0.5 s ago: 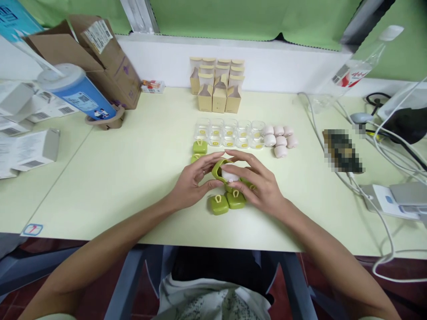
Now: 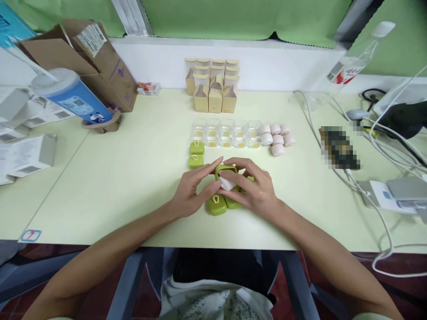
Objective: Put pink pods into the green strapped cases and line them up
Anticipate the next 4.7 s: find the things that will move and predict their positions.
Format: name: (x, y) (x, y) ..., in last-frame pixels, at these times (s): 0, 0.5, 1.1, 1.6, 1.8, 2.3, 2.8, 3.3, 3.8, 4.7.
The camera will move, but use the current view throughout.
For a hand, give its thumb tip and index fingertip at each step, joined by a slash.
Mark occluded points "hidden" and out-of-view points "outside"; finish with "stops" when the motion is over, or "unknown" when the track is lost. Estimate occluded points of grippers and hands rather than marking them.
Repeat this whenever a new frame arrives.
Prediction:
green strapped case: (225, 172) (225, 174) (226, 173) (227, 170) (225, 172) (225, 171) (224, 168) (220, 171) (215, 179) (216, 183)
pale pink pod: (227, 180) (225, 181) (224, 178) (225, 176) (223, 176) (223, 175) (224, 171) (228, 174) (230, 176) (234, 180)
left hand: (219, 184)/(225, 157) (218, 182)/(226, 165) (220, 180)/(226, 164) (216, 179)/(224, 162) (212, 178)/(222, 161) (212, 175)/(223, 161) (214, 172)/(222, 160) (225, 183)/(225, 163) (224, 192)/(228, 162) (218, 191)/(228, 172)
right hand: (219, 186)/(220, 174) (222, 184)/(219, 181) (225, 177)/(221, 178) (222, 184)/(215, 175) (222, 183)/(215, 176) (223, 179)/(217, 173) (222, 175)/(217, 167) (225, 178)/(224, 168) (229, 186)/(216, 179) (242, 186)/(230, 170)

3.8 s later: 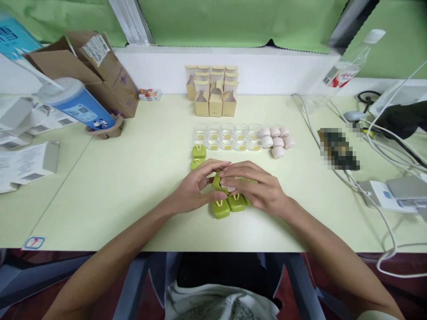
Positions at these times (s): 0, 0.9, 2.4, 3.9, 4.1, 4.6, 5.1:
green strapped case: (219, 182) (213, 189) (221, 180) (230, 175) (231, 173) (251, 138) (210, 153)
pale pink pod: (233, 179) (237, 183) (229, 179) (221, 176) (222, 175) (239, 138) hidden
left hand: (228, 195)/(231, 165) (222, 194)/(231, 175) (229, 201)/(224, 171) (230, 190)/(231, 166) (227, 188)/(225, 161) (203, 160)/(209, 158) (194, 151)/(193, 148)
right hand: (233, 189)/(220, 182) (246, 189)/(233, 174) (231, 184)/(228, 171) (232, 184)/(224, 170) (226, 187)/(222, 161) (241, 153)/(240, 128) (218, 157)/(213, 148)

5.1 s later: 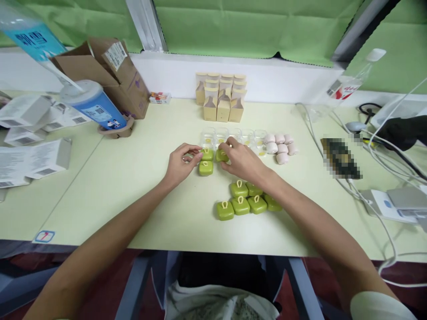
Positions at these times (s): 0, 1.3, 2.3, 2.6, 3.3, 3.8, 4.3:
right hand: (226, 160)/(221, 151) (226, 150)/(222, 154) (224, 136)/(214, 125) (220, 153)/(218, 148) (224, 163)/(219, 155) (224, 159)/(219, 156) (224, 158)/(220, 155)

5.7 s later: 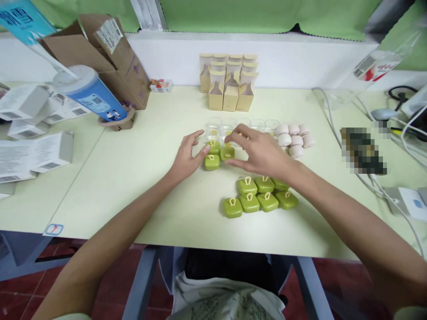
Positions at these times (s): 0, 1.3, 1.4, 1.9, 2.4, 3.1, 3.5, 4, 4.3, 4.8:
green strapped case: (233, 208) (233, 208) (233, 208) (233, 208) (231, 200) (234, 182) (235, 188) (233, 186) (249, 185) (249, 185)
pink pod: (296, 152) (296, 152) (296, 152) (300, 152) (303, 152) (255, 181) (250, 189) (243, 183) (240, 187) (241, 188)
left hand: (208, 147)/(203, 131) (210, 145)/(209, 142) (209, 145)/(208, 141) (205, 151)/(203, 145) (232, 204)/(247, 197) (244, 202)/(239, 170) (246, 209)/(245, 176) (246, 205)/(239, 177) (252, 209)/(250, 174) (251, 200)/(247, 182)
right hand: (226, 153)/(225, 140) (231, 151)/(222, 143) (231, 152)/(222, 141) (267, 127)/(258, 125) (296, 148)/(304, 137) (258, 196)/(256, 174) (252, 197)/(253, 179) (248, 207)/(243, 173) (247, 197)/(246, 177) (250, 191)/(246, 180)

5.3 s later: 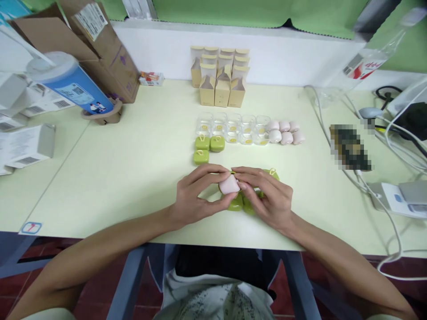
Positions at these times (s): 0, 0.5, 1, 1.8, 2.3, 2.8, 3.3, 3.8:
green strapped case: (235, 180) (235, 177) (237, 177) (239, 176) (238, 177) (239, 179) (245, 163) (223, 158)
pink pod: (229, 185) (229, 185) (229, 184) (233, 183) (230, 182) (229, 183) (234, 162) hidden
left hand: (235, 191)/(235, 178) (235, 191)/(232, 180) (238, 190)/(234, 174) (242, 195)/(238, 175) (239, 191)/(236, 174) (237, 192)/(234, 174) (227, 191)/(234, 173) (204, 166)/(200, 155)
right hand: (241, 186)/(233, 178) (240, 184)/(233, 179) (240, 183)/(230, 177) (243, 182)/(239, 176) (242, 184)/(237, 177) (238, 190)/(236, 172) (236, 177)/(242, 150) (224, 166)/(217, 154)

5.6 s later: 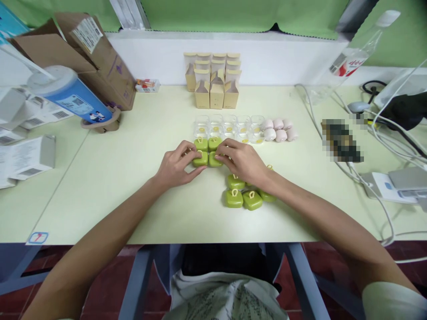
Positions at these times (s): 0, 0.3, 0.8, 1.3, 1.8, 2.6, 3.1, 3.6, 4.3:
green strapped case: (234, 198) (234, 198) (234, 198) (234, 198) (232, 197) (222, 189) (221, 188) (221, 175) (219, 175)
pale pink pod: (270, 134) (270, 134) (270, 134) (270, 134) (272, 137) (279, 141) (272, 140) (271, 140) (238, 171)
left hand: (207, 169)/(200, 158) (208, 170)/(200, 158) (208, 168)/(198, 156) (229, 207)/(228, 186) (234, 212)/(233, 205) (224, 201)/(233, 190) (225, 194)/(236, 180) (223, 184)/(229, 162) (226, 184)/(227, 160)
right hand: (218, 155)/(217, 160) (217, 152)/(216, 158) (219, 149)/(216, 149) (294, 125)/(290, 120) (270, 142)/(274, 135) (267, 146)/(273, 142) (266, 143)/(264, 140) (264, 143)/(263, 140) (239, 184)/(236, 163)

